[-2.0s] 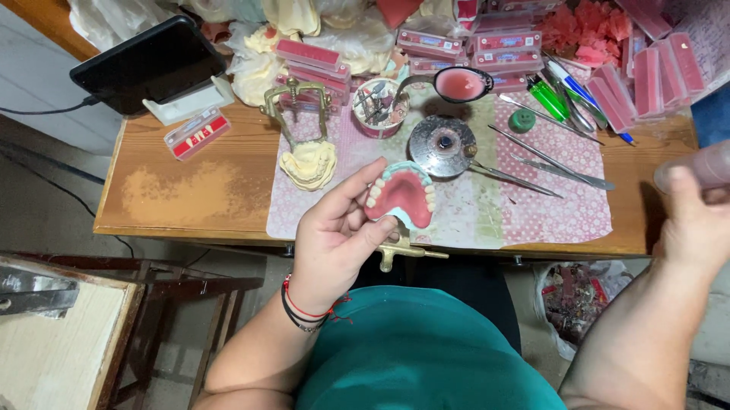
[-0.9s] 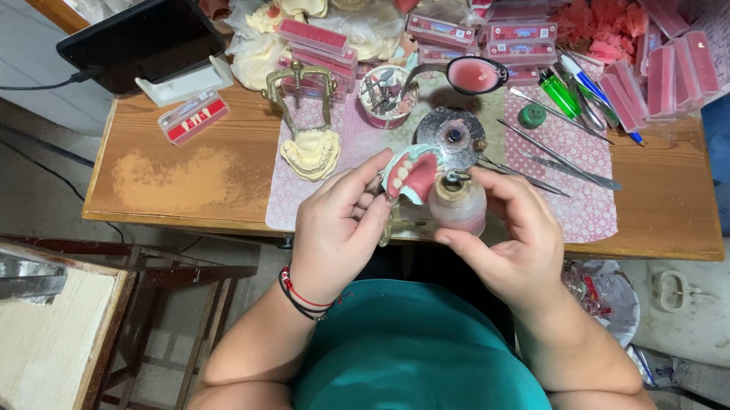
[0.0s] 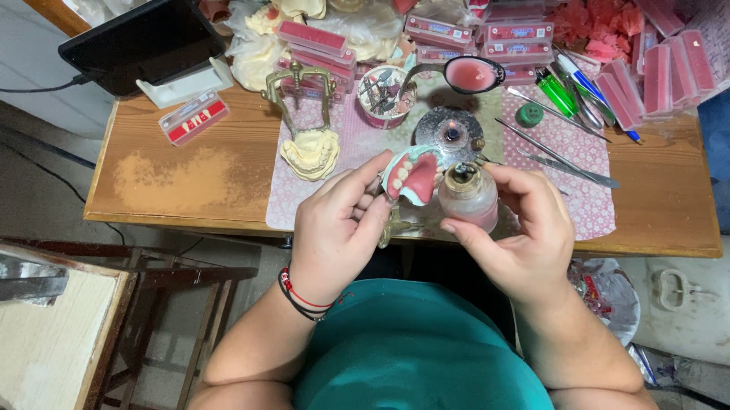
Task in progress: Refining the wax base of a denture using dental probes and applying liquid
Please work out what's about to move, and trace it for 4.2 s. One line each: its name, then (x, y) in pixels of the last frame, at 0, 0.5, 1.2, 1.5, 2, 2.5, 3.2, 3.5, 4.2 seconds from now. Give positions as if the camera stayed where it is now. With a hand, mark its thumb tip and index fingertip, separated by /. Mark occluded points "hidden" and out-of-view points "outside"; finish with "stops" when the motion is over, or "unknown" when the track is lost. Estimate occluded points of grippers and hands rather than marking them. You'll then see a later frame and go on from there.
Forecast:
pink wax denture on a blue cast with brass articulator arm: (412, 178) (409, 179) (404, 177) (403, 176) (401, 176) (400, 173) (395, 177) (395, 180) (396, 194)
translucent plastic alcohol torch bottle: (468, 197) (465, 203) (465, 210) (459, 215) (461, 218) (460, 222) (451, 227) (453, 221) (458, 213)
left hand: (381, 200)/(388, 157) (378, 201)/(382, 156) (380, 200)/(379, 158) (379, 200)/(380, 156) (378, 200)/(378, 154) (378, 197)/(378, 153) (381, 198)/(384, 169) (383, 199)/(391, 181) (386, 208)/(395, 197)
right hand: (444, 221)/(487, 173) (445, 224)/(482, 180) (443, 234)/(483, 188) (439, 237)/(475, 194) (440, 243)/(479, 194) (440, 250)/(479, 198) (434, 256)/(465, 201) (436, 254)/(468, 196) (443, 245)/(475, 186)

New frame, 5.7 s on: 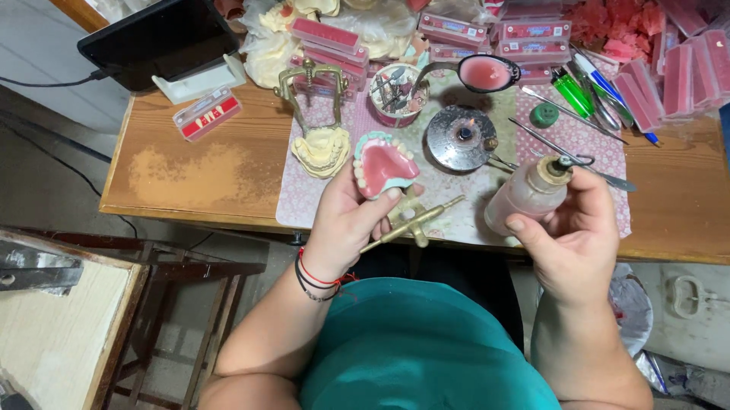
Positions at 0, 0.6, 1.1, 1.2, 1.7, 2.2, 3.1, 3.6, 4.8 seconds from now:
pink wax denture on a blue cast with brass articulator arm: (384, 169) (400, 175) (404, 178) (401, 176) (398, 174) (395, 173) (382, 180) (388, 200) (383, 205)
translucent plastic alcohol torch bottle: (527, 196) (448, 206) (456, 198) (459, 202) (459, 206) (463, 207) (513, 198) (452, 223) (444, 227)
left hand: (399, 191)/(397, 161) (405, 199)/(398, 148) (406, 205)/(405, 148) (400, 206)/(400, 147) (401, 201)/(397, 145) (401, 198)/(396, 147) (403, 208)/(397, 146) (410, 207)/(395, 167) (408, 211)/(379, 174)
right hand: (514, 221)/(560, 174) (432, 234)/(468, 180) (437, 224)/(475, 174) (440, 228)/(478, 178) (442, 233)/(477, 183) (448, 232)/(478, 185) (497, 228)/(544, 175) (438, 260)/(469, 192) (426, 266)/(464, 199)

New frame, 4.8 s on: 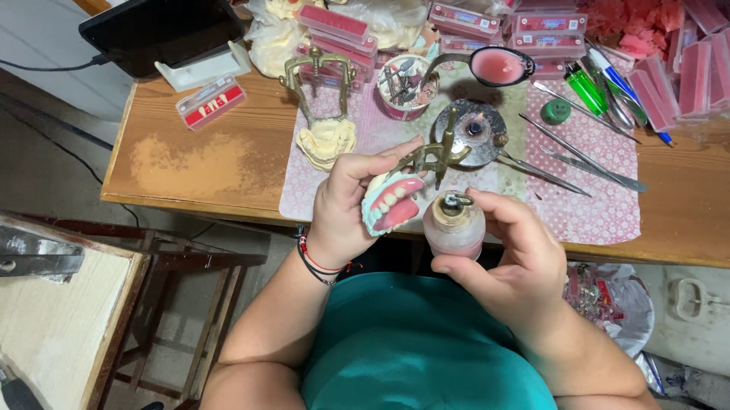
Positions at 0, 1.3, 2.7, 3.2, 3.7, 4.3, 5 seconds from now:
pink wax denture on a blue cast with brass articulator arm: (392, 202) (376, 195) (371, 188) (372, 189) (369, 191) (361, 165) (369, 161)
translucent plastic alcohol torch bottle: (454, 225) (446, 231) (432, 241) (439, 239) (449, 229) (434, 223) (410, 225)
left hand: (417, 209)/(389, 170) (395, 193)/(362, 163) (401, 188)/(355, 159) (403, 194)/(357, 159) (406, 206)/(353, 161) (411, 186)/(352, 156) (416, 184)/(358, 163)
right hand: (434, 265)/(475, 198) (431, 267)/(461, 203) (417, 282)/(448, 210) (421, 277)/(457, 209) (431, 268)/(470, 202) (414, 262)/(460, 200) (389, 261)/(433, 200)

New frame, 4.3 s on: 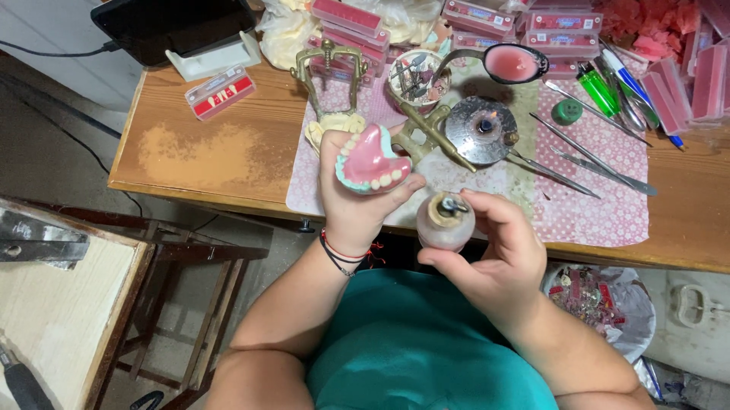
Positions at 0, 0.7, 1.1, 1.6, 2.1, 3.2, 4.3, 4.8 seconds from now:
pink wax denture on a blue cast with brass articulator arm: (373, 161) (381, 157) (385, 165) (404, 189) (403, 202) (389, 198) (397, 165) (419, 164)
translucent plastic alcohol torch bottle: (445, 221) (418, 222) (475, 203) (449, 250) (461, 242) (476, 228) (529, 211) (490, 211)
left hand: (423, 183)/(365, 151) (428, 181)/(370, 159) (427, 185)/(369, 151) (416, 178)/(381, 163) (420, 196)/(378, 174) (426, 214)/(371, 164) (428, 200)/(382, 167) (434, 209)/(393, 184)
right hand: (424, 260)/(472, 199) (399, 258)/(445, 197) (456, 235)/(503, 180) (441, 291)/(469, 213) (449, 285)/(480, 209) (475, 263)/(516, 201) (517, 240)/(569, 188) (471, 251)/(519, 182)

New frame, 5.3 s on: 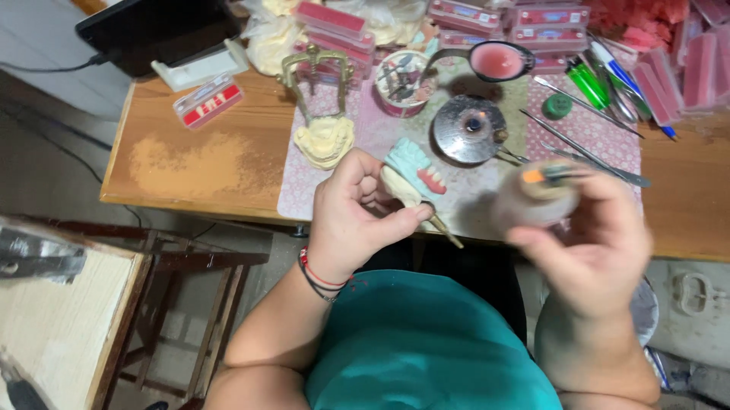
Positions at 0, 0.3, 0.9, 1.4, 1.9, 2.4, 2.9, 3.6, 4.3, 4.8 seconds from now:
pink wax denture on a blue cast with brass articulator arm: (413, 173) (418, 173) (433, 167) (426, 176) stops
translucent plastic alcohol torch bottle: (534, 200) outside (708, 171) stops
long double-ended steel wax carver: (574, 146) (574, 146) (574, 146) (618, 153) (581, 176) (562, 186) (556, 194) stops
left hand: (427, 210)/(386, 193) (420, 202)/(400, 160) (426, 193)/(426, 142) (410, 196)/(417, 149) (420, 190)/(429, 157) stops
right hand: (516, 237)/(567, 179) outside (614, 155)/(615, 151) (630, 158)/(616, 128) (500, 181)/(520, 173) (489, 179)/(506, 177) (480, 183)/(496, 183) (479, 185)/(493, 184) stops

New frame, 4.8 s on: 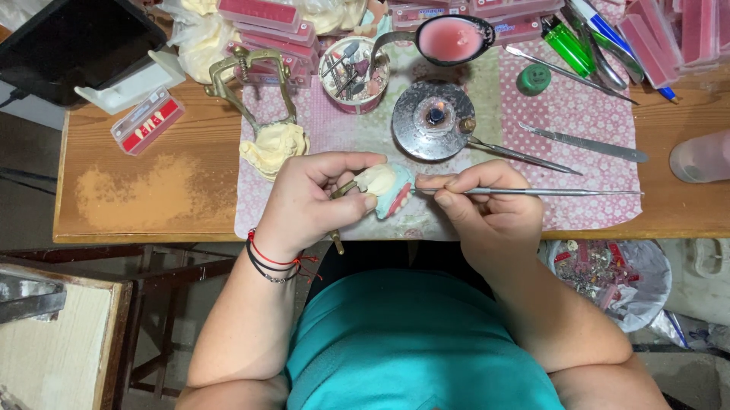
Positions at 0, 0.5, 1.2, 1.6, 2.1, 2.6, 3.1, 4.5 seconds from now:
long double-ended steel wax carver: (529, 191) (529, 185) (529, 195) (526, 199) (525, 195) (526, 202) stops
right hand: (440, 191)/(454, 190) (443, 189)/(458, 186) (440, 193)/(456, 192) (431, 199)/(448, 196) (433, 198)/(449, 195) (437, 197)/(451, 195) (436, 195)/(452, 195) (433, 205)/(449, 202)

